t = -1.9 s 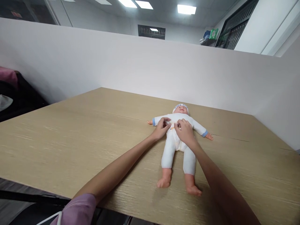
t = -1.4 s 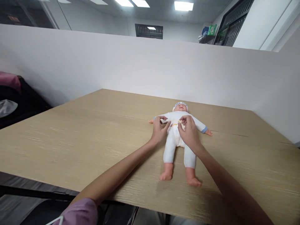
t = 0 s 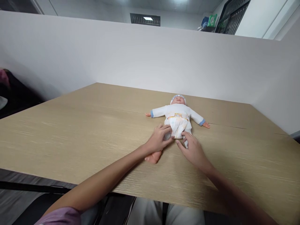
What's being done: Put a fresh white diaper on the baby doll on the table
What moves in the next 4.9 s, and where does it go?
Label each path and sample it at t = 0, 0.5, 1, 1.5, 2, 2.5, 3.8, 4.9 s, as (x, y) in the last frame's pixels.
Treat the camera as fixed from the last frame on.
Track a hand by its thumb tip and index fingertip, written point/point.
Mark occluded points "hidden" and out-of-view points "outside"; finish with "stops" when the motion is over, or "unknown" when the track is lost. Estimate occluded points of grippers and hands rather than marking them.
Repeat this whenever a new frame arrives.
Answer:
baby doll in white outfit: (177, 121) (177, 121) (177, 121) (177, 121) (177, 122) (177, 125) outside outside
white diaper with orange print: (178, 126) (177, 127) (177, 128) (178, 128) (178, 127) (177, 131) outside outside
left hand: (175, 137)/(171, 139) (173, 133)/(166, 127) (175, 132)/(173, 134) (173, 131)/(168, 127) (163, 117)/(159, 110) (164, 118)/(159, 118) outside outside
right hand: (178, 140)/(180, 136) (183, 133)/(186, 133) (181, 133)/(183, 136) (184, 133)/(185, 134) (192, 120)/(196, 114) (190, 119)/(191, 120) outside outside

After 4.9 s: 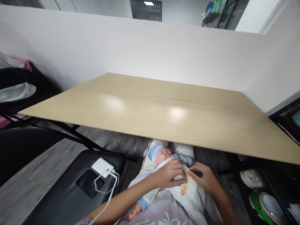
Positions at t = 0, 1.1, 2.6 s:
baby doll in white outfit: (180, 185) (180, 182) (176, 174)
left hand: (187, 185)/(186, 182) outside/(183, 210) (208, 194)/(206, 183)
right hand: (189, 171)/(188, 174) (200, 160)/(198, 160) unknown

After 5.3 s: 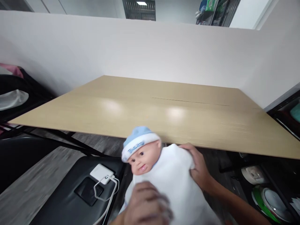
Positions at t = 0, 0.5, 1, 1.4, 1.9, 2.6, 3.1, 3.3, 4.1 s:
baby doll in white outfit: (176, 194) (182, 146) (177, 137) (176, 127) (175, 111) (174, 97) stops
left hand: (164, 221)/(167, 222) (162, 132)/(161, 124) (159, 131)/(160, 122) (158, 124)/(156, 119) (161, 109)/(157, 104) (157, 96)/(154, 89) (157, 97)/(156, 93) stops
right hand: (186, 166)/(179, 150) (197, 128)/(196, 123) (201, 135)/(201, 134) (200, 130)/(199, 128) (195, 114)/(195, 112) (192, 102)/(195, 99) (193, 102)/(194, 97) (194, 102)/(195, 97) (195, 103)/(198, 96)

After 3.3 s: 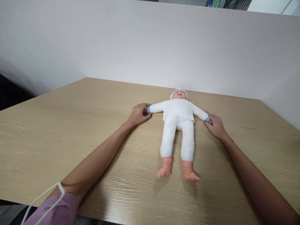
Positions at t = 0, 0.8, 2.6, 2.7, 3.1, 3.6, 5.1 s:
baby doll in white outfit: (178, 116) (180, 115) (188, 134) (188, 134) (188, 134) (188, 134) (183, 118)
left hand: (151, 114)/(151, 107) (149, 114)/(149, 107) outside unknown
right hand: (205, 121)/(205, 112) (207, 122)/(210, 112) outside outside outside outside (174, 220)/(168, 184)

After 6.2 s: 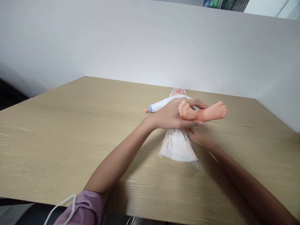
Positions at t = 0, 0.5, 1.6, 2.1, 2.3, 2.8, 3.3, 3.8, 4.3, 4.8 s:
baby doll in white outfit: (178, 110) (182, 119) (180, 130) stops
white diaper with orange print: (181, 154) (182, 150) (179, 145) (180, 133) (180, 120) (179, 130) (181, 134) (180, 135) (181, 134) (176, 134)
left hand: (204, 126)/(207, 115) (178, 149)/(184, 142) (165, 151)/(172, 142) (173, 130)/(172, 129) (176, 109)/(174, 110) (171, 113)/(168, 118) (196, 128)/(192, 121) (195, 129)/(191, 121) (184, 123)/(185, 114) (157, 129)/(153, 126)

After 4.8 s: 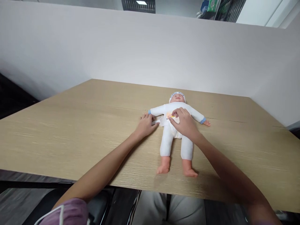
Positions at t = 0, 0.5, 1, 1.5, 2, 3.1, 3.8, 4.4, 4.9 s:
left hand: (158, 124)/(155, 122) (159, 113)/(157, 117) (168, 111)/(168, 118) (172, 119)/(166, 116) (176, 142)/(172, 143) (174, 136)/(171, 138) (174, 134)/(165, 127) (174, 132)/(173, 132) (171, 130)/(168, 130)
right hand: (172, 118)/(173, 117) (168, 118)/(174, 117) (170, 114)/(172, 118) (175, 114)/(177, 114) (184, 142)/(184, 142) (178, 142)/(180, 137) (183, 135)/(189, 133) (183, 135)/(185, 135) (185, 134)/(186, 135)

